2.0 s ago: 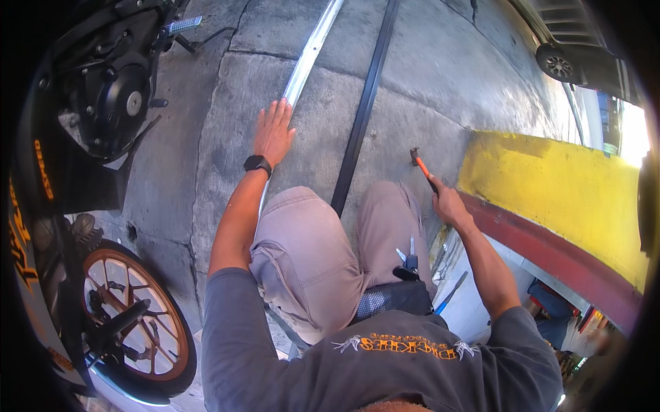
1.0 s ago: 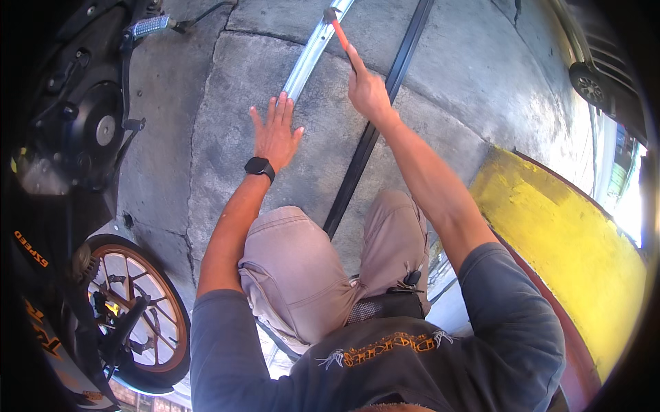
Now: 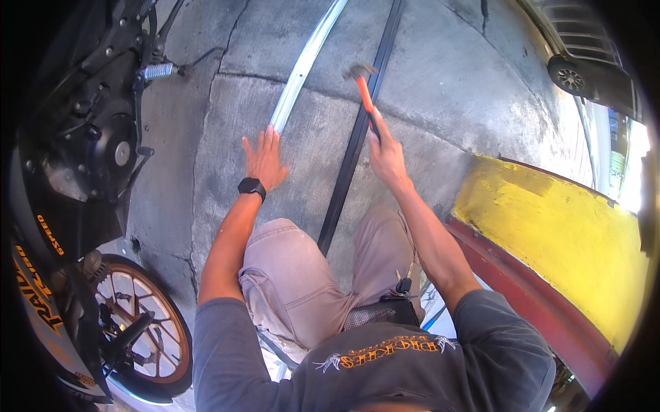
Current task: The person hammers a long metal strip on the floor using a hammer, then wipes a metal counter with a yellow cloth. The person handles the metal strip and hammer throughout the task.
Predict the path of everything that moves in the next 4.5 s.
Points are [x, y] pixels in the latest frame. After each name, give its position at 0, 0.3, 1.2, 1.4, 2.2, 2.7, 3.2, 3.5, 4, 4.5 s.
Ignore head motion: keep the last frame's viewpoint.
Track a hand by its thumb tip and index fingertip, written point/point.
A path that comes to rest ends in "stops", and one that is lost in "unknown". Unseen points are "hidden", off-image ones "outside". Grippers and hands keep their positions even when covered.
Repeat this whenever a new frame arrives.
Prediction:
orange-handled claw hammer: [366, 98] [418, 176] [348, 65] [334, 88] [423, 182] [426, 196] [434, 212] [429, 218] [417, 205] [427, 210]
long silver metal strip: [288, 101] [290, 96] [277, 138] [281, 140] [316, 78] [302, 119] [270, 124] [292, 124] [275, 174] [274, 161]
left hand: [282, 166]/[275, 133] [274, 164]/[268, 136] [262, 222]/[251, 202] [262, 221]/[253, 201] [278, 189]/[265, 162] [270, 201]/[256, 180] [243, 197]/[223, 179] [244, 196]/[237, 187] [262, 211]/[253, 219] [228, 273]/[227, 273]
right hand: [372, 137]/[377, 109] [421, 209]/[427, 186] [351, 114]/[359, 83] [340, 117]/[340, 93] [424, 214]/[434, 195] [426, 224]/[436, 204] [435, 240]/[447, 221] [432, 243]/[443, 224] [424, 232]/[433, 213] [431, 237]/[441, 219]

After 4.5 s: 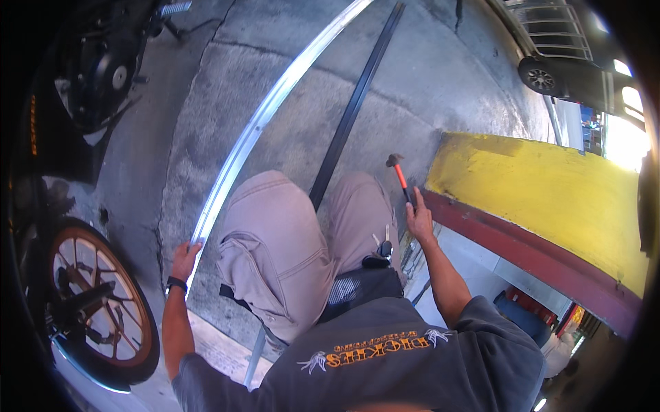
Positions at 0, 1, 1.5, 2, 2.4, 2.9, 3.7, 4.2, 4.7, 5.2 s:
orange-handled claw hammer: [402, 179] [395, 157] [335, 67] [326, 48] [417, 148] [409, 163] [326, 58] [322, 68] [329, 64] [398, 112]
long silver metal strip: [253, 129] [284, 108] [278, 121] [278, 120] [276, 124] [294, 82] [263, 136] [265, 137] [265, 132] [259, 114]
left hand: [198, 244]/[196, 246] [267, 155]/[269, 135] [252, 176]/[256, 154] [252, 177]/[254, 155] [255, 168]/[248, 160] [278, 114]/[273, 105] [238, 187]/[235, 206] [239, 182]/[236, 206] [237, 175]/[235, 200] [238, 161]/[234, 175]
right hand: [408, 205]/[417, 188] [400, 182]/[407, 168] [337, 89]/[344, 91] [337, 81]/[344, 81] [410, 173]/[412, 177] [406, 192]/[409, 197] [331, 89]/[339, 92] [324, 90]/[332, 91] [323, 84]/[332, 85] [392, 137]/[395, 146]

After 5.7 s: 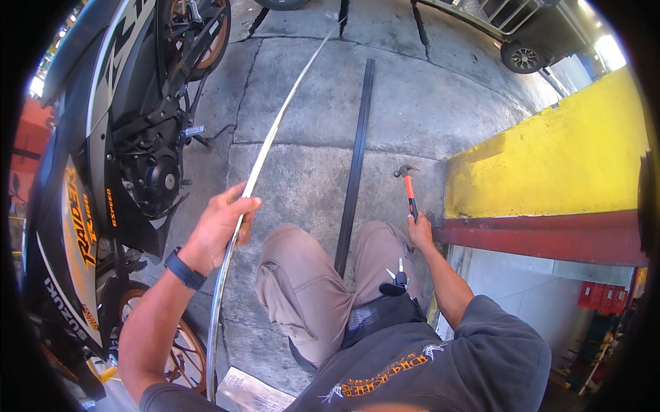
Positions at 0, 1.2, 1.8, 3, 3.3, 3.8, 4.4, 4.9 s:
orange-handled claw hammer: [409, 192] [403, 182] [329, 139] [334, 147] [325, 147] [334, 118] [408, 164] [413, 204]
long silver metal strip: [256, 173] [306, 192] [302, 219] [303, 215] [300, 226] [296, 228] [300, 192] [292, 194]
left hand: [257, 205]/[254, 189] [294, 222]/[286, 204] [289, 242]/[283, 225] [283, 269]/[267, 266] [280, 268]/[270, 268] [279, 264]/[268, 264] [288, 233]/[265, 211] [265, 264]/[262, 259]
right hand: [410, 215]/[415, 218] [406, 206]/[413, 212] [337, 164]/[339, 145] [340, 172]/[347, 173] [333, 168]/[340, 168] [328, 147]/[336, 146] [406, 190]/[411, 192] [418, 230]/[423, 231]

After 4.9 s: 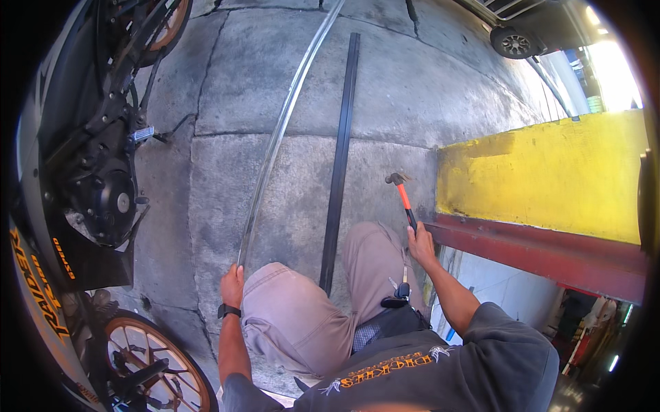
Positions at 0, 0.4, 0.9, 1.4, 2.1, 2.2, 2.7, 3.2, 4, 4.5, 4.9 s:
orange-handled claw hammer: [404, 199] [401, 198] [402, 207] [398, 194] [397, 190] [398, 191] [393, 182] [398, 169] [390, 188] [383, 206] [383, 206]
long silver metal strip: [263, 180] [258, 186] [265, 178] [262, 181] [254, 237] [253, 247] [244, 229] [244, 229] [244, 229] [254, 220] [276, 220]
long black strip: [337, 180] [337, 180] [337, 180] [337, 180] [337, 180] [337, 180] [337, 180] [337, 180] [303, 306] [313, 265] [317, 252]
left hand: [243, 272]/[239, 266] [242, 283]/[236, 285] [253, 263]/[235, 252] [254, 273]/[240, 261] [271, 287]/[249, 276] [276, 297]/[254, 288] [293, 315]/[268, 313] [326, 335]/[308, 341] [306, 321]/[298, 318] [248, 339]/[236, 334] [263, 317]/[251, 309]
right hand: [410, 228]/[415, 228] [408, 225]/[414, 225] [409, 234]/[416, 234] [400, 219]/[410, 214] [392, 204]/[402, 199] [392, 205]/[402, 200] [387, 194]/[391, 184] [393, 184]/[398, 183] [311, 273]/[291, 265] [322, 270]/[303, 262] [350, 229]/[337, 209]

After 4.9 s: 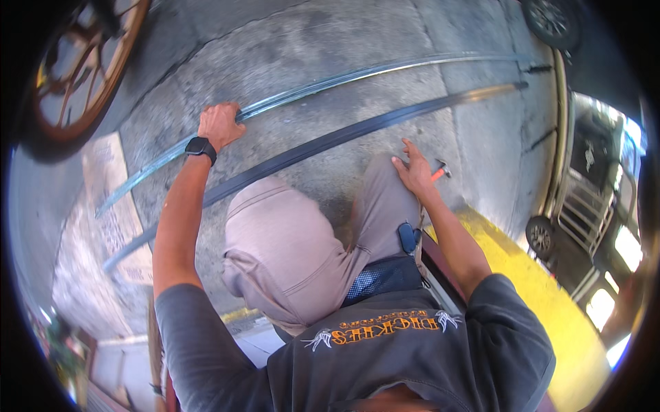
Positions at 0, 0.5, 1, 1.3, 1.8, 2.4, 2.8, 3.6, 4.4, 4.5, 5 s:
orange-handled claw hammer: [434, 177] [434, 177] [447, 167] [351, 82] [341, 75] [379, 75] [384, 69] [421, 93] [242, 116] [248, 108] [310, 146]
long silver metal strip: [304, 92] [311, 71] [307, 68] [305, 70] [306, 71] [313, 69] [314, 69] [315, 64] [312, 62] [315, 62] [310, 68]
left hand: [241, 123]/[238, 105] [236, 128]/[225, 104] [241, 132]/[224, 107] [242, 130]/[225, 106] [245, 128]/[227, 105] [242, 130]/[227, 105] [239, 131]/[226, 104] [243, 127]/[229, 102] [192, 147]/[176, 131] [191, 148]/[175, 133] [215, 129]/[213, 115]
right hand: [394, 160]/[405, 139] [412, 198]/[417, 199] [429, 180]/[433, 187] [374, 116]/[379, 117] [341, 110]/[351, 110] [371, 106]/[379, 111] [386, 93]/[393, 101] [424, 116]/[431, 122] [269, 128]/[283, 123] [280, 124]/[296, 119] [358, 155]/[368, 151]

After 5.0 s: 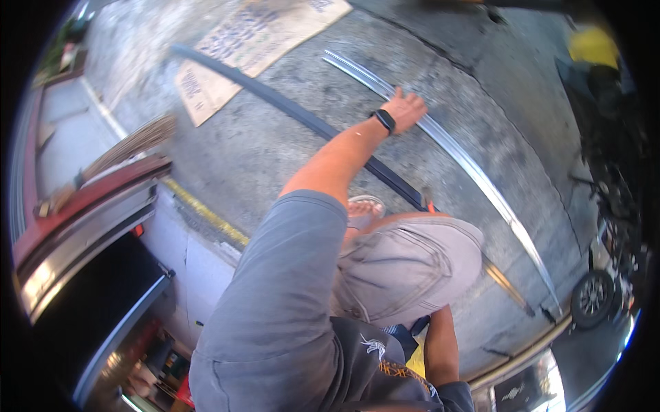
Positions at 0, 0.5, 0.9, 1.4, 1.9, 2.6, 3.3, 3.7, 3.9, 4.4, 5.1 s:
orange-handled claw hammer: [431, 208] [415, 199] [426, 202] [441, 203] [415, 207] [321, 171] stops
long silver metal strip: [454, 150] [382, 133] [392, 144] [391, 146] [423, 168] [413, 159] [368, 133] [364, 135] [365, 135] [363, 135] [383, 157]
left hand: [408, 117]/[418, 109] [307, 101]/[318, 77] [383, 142]/[395, 135] [342, 130]/[355, 110] [369, 139]/[389, 130] [372, 171]/[396, 151] [294, 105]/[305, 94] [318, 132]/[336, 109] [316, 131]/[333, 109] [314, 131]/[330, 109] [324, 137]/[338, 115]
right hand: [442, 247]/[445, 251] [444, 247]/[448, 249] [445, 251]/[450, 252] [443, 254]/[449, 252] [436, 238]/[445, 233] [432, 216]/[452, 188] [427, 187]/[436, 169] [414, 174]/[419, 159] [421, 179]/[426, 165] [423, 183]/[429, 171] [413, 191]/[425, 177]

